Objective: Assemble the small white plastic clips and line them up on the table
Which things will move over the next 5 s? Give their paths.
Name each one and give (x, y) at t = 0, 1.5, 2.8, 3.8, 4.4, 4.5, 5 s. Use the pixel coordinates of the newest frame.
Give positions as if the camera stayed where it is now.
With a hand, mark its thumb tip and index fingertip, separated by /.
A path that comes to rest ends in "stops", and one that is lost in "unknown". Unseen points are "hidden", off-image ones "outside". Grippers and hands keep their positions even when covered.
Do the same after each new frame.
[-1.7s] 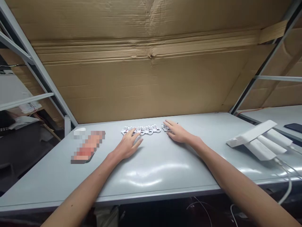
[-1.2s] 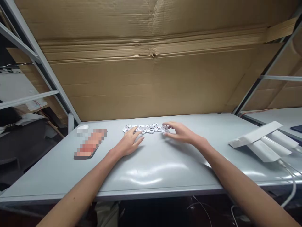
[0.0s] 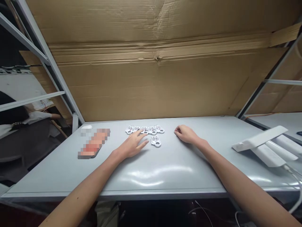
left hand: (148, 141)/(148, 135) (149, 143)/(152, 136) (151, 148)/(155, 143) (152, 149)/(154, 143) (151, 150)/(155, 143) (151, 150)/(154, 143) (149, 143)/(149, 137)
right hand: (177, 133)/(177, 135) (161, 134)/(159, 135) (159, 138)/(157, 141) (159, 138)/(157, 140) (159, 138)/(157, 141) (159, 139)/(156, 139) (156, 148)/(151, 139)

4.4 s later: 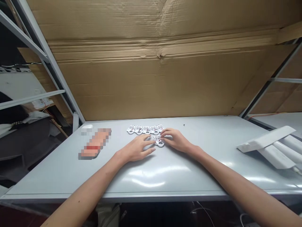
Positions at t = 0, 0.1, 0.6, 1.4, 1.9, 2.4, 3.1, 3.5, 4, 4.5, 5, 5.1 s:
white plastic clip: (159, 142) (159, 142) (159, 141) (172, 130) (169, 128) (168, 126) (167, 127) (167, 127) (168, 127) (168, 128) (171, 127) (172, 127)
left hand: (154, 150)/(157, 143) (154, 150)/(157, 143) (152, 144)/(152, 137) (141, 138)/(138, 132) (141, 135)/(139, 129) (142, 136)/(138, 129) (141, 135)/(137, 129) (142, 136)/(138, 129) (147, 140)/(144, 131) (149, 140)/(146, 132) (153, 142)/(150, 133) (153, 142)/(151, 133)
right hand: (162, 138)/(160, 141) (161, 139)/(159, 139) (159, 148)/(154, 139) (174, 133)/(168, 132) (167, 132)/(165, 130) (163, 134)/(163, 127) (164, 134)/(163, 124) (164, 132)/(163, 124) (159, 142)/(155, 131) (160, 143)/(155, 133) stops

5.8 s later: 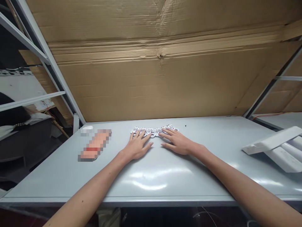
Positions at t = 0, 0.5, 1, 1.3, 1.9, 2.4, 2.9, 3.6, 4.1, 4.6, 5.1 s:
right hand: (162, 145)/(158, 135) (161, 143)/(158, 133) (160, 141)/(158, 132) (160, 143)/(157, 134) (157, 153)/(153, 143) (158, 155)/(156, 140) stops

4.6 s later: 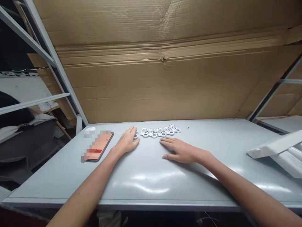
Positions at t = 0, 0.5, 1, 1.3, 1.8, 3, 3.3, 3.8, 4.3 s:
white plastic clip: (135, 134) (137, 135) (140, 133) (157, 146) (158, 145) (159, 147) (159, 146) (157, 146) (156, 147)
small red pin: hidden hidden hidden hidden hidden hidden (161, 145) (173, 138) (182, 138)
left hand: (138, 138)/(138, 130) (137, 138)/(139, 133) (141, 137)/(142, 125) (159, 152)/(160, 136) (161, 153)/(160, 142) (162, 153)/(159, 142) (162, 153)/(159, 142) (160, 152)/(158, 141) (158, 152)/(160, 139)
right hand: (163, 158)/(158, 143) (163, 158)/(158, 143) (163, 158)/(158, 143) (166, 148)/(162, 140) (162, 146)/(158, 146) (163, 143)/(162, 146) (164, 142)/(163, 145) (176, 136)/(176, 140) (185, 136)/(184, 139)

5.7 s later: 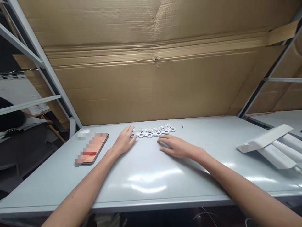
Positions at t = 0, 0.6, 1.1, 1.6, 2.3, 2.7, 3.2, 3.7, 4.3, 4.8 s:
white plastic clip: (141, 133) (142, 138) (147, 141) (155, 147) (154, 147) (151, 145) (151, 145) (149, 145) (142, 135) (140, 131)
small red pin: hidden hidden hidden hidden hidden (158, 135) (164, 130) (167, 127) (172, 132) (176, 136)
left hand: (137, 136)/(135, 128) (146, 144)/(147, 142) (144, 144)/(145, 143) (156, 152)/(155, 148) (157, 154)/(156, 146) (155, 152)/(152, 144) (154, 151)/(151, 145) (152, 149)/(149, 144) (144, 140)/(141, 132) (149, 146)/(148, 143)
right hand: (160, 149)/(158, 147) (161, 150)/(157, 146) (161, 149)/(157, 146) (160, 144)/(155, 145) (158, 144)/(156, 146) (160, 135)/(159, 137) (163, 130)/(160, 129) (169, 126)/(168, 125) (171, 134)/(169, 137) (176, 135)/(174, 139)

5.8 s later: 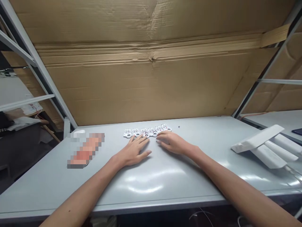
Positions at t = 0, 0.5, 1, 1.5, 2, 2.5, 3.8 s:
white plastic clip: (145, 132) (145, 138) (145, 141) (149, 147) (149, 147) (149, 147) (148, 144)
left hand: (151, 152)/(151, 141) (150, 153)/(152, 146) (143, 147)/(143, 136) (150, 154)/(148, 144) (150, 152)/(146, 146) (149, 151)/(147, 144) (149, 150)/(150, 153)
right hand: (159, 142)/(155, 142) (157, 143)/(150, 142) (151, 147)/(146, 141) (152, 146)/(148, 148) (152, 142)/(148, 144) (163, 124)/(162, 123) (171, 121)/(170, 120)

